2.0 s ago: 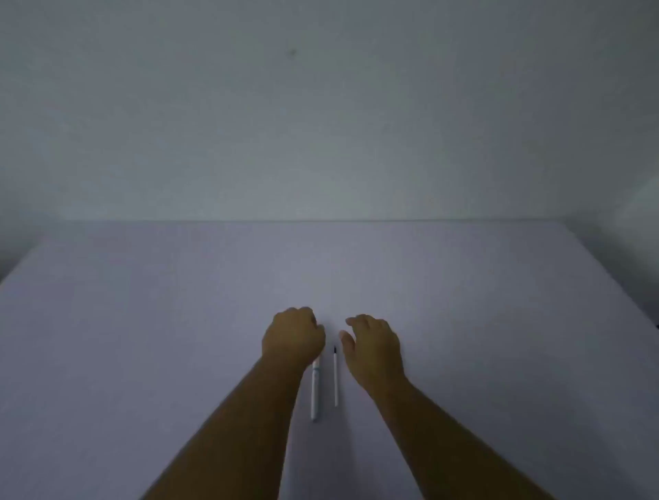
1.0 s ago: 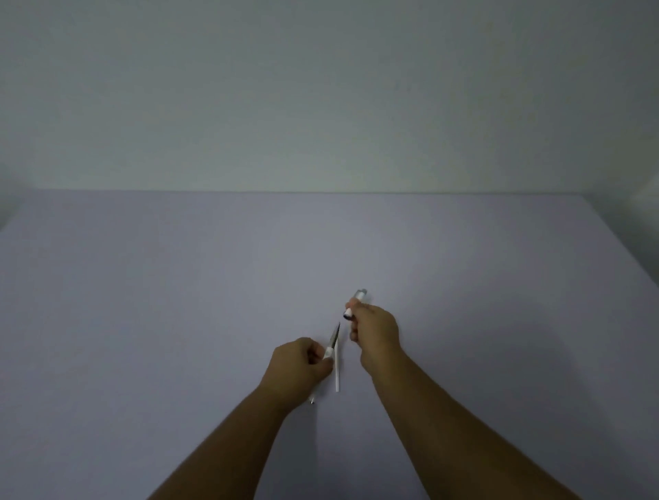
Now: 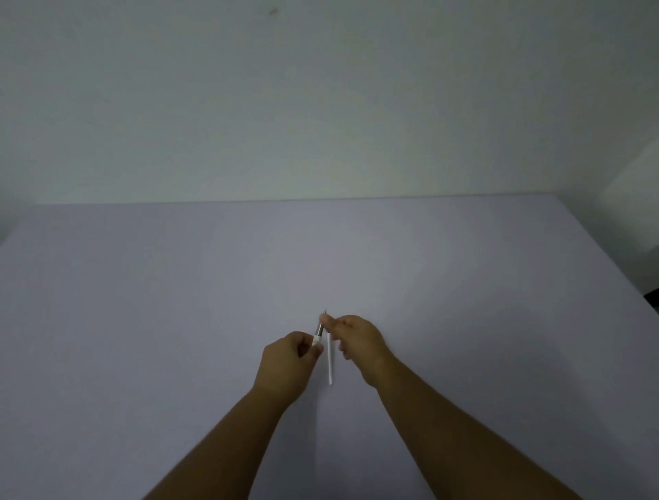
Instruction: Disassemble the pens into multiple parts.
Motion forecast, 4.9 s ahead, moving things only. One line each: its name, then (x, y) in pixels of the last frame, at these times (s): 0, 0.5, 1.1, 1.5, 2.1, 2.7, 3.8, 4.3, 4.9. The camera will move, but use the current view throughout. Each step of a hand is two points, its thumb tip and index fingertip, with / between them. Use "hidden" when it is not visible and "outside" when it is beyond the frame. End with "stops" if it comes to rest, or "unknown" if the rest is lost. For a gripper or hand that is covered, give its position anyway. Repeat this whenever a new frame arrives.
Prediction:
white pen barrel: (313, 348) (320, 338) (328, 334) (327, 336) (328, 340) (331, 339) (325, 338) (318, 342) (320, 343)
silver pen tip section: (321, 326) (332, 318) (342, 315) (341, 317) (343, 320) (345, 319) (370, 277) (353, 332) (353, 334)
clear pen refill with dark ink: hidden hidden hidden hidden hidden hidden (350, 324) (331, 311) (331, 311)
left hand: (316, 337)/(315, 343) (318, 327)/(321, 338) (327, 323)/(325, 330) (326, 323)/(324, 330) (329, 327)/(327, 333) (329, 325)/(327, 332) (328, 331)/(332, 325) (320, 341)/(325, 336) (322, 340)/(326, 334)
right hand: (321, 315)/(330, 335) (326, 310)/(321, 319) (331, 310)/(331, 310) (330, 308)/(332, 312) (332, 309)/(333, 312) (337, 309)/(334, 307) (366, 274)/(371, 267) (359, 334)/(355, 330) (358, 329)/(355, 325)

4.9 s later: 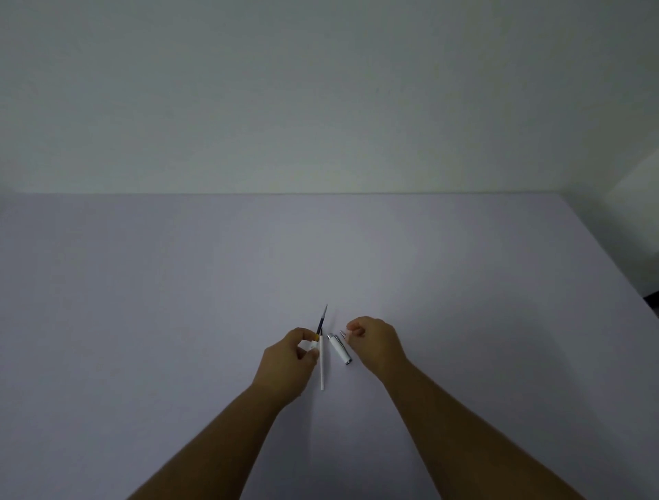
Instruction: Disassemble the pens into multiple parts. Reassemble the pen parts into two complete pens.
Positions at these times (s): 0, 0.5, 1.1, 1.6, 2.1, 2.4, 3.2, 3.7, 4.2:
white pen barrel: (311, 349) (312, 349) (307, 353) (288, 365) (300, 360) (307, 355) (305, 361) (306, 359) (310, 361)
silver pen tip section: (345, 337) (345, 337) (345, 337) (345, 337) hidden hidden (347, 343) (340, 296) (329, 309)
white pen refill: (321, 360) (321, 360) (321, 360) (321, 343) (327, 312) (323, 320) (311, 330) (315, 331) (321, 332)
clear pen refill with dark ink: (320, 326) (364, 321) (359, 353) stops
left hand: (314, 345)/(318, 339) (319, 344)/(320, 332) (311, 349)/(314, 351) (295, 347)/(287, 345) (306, 357)/(301, 354) (313, 351)/(308, 349) (313, 343)/(312, 327) (315, 344)/(315, 330) (320, 344)/(320, 331)
right hand: (352, 332)/(349, 328) (364, 311)/(362, 315) (368, 340)/(374, 350) (325, 356)/(323, 353) (324, 322)/(319, 329) (319, 331)/(316, 334) (350, 328)/(353, 333) (341, 284)/(335, 288) (332, 297)/(331, 298)

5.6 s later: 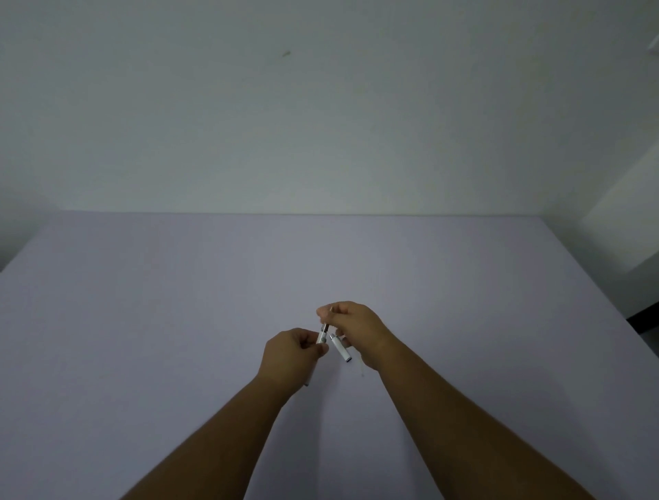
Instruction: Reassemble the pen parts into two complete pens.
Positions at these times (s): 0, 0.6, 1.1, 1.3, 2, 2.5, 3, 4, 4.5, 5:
white pen barrel: (316, 356) (317, 350) (317, 350) (318, 350) (321, 351) (322, 341) (304, 358) (314, 361) (321, 366) (320, 364)
white pen cap with clip: (341, 348) (341, 348) (341, 348) (341, 348) (341, 348) (341, 348) (335, 339) (331, 302) (329, 322) (323, 323)
silver pen tip section: (328, 321) (329, 317) (329, 320) (332, 320) (331, 321) (333, 318) (312, 322) (323, 326) hidden hidden
left hand: (324, 340)/(323, 339) (325, 335)/(324, 335) (325, 334)/(326, 334) (327, 334)/(328, 336) (328, 335)/(328, 335) (328, 332)/(329, 334) (312, 342)/(309, 342) (323, 345)/(322, 344) (328, 349)/(328, 352) (325, 345)/(324, 348)
right hand: (319, 308)/(319, 318) (321, 308)/(321, 317) (319, 304)/(328, 319) (320, 308)/(331, 320) (321, 303)/(329, 318) (327, 309)/(331, 319) (330, 340)/(341, 340) (333, 305)/(327, 304) (332, 324)/(325, 328) (347, 319)/(345, 323)

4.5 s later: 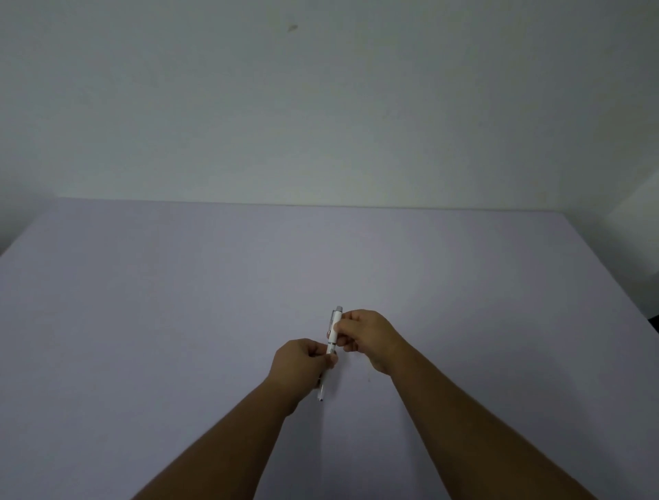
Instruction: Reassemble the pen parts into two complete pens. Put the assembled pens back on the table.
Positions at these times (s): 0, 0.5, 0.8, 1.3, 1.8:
clear pen refill with dark ink: (365, 348) (364, 343) (363, 340) (347, 344) (345, 344)
right hand: (338, 328)/(331, 331) (354, 321)/(351, 325) (363, 342)/(367, 343) (349, 346)/(350, 346) (345, 347)/(348, 345)

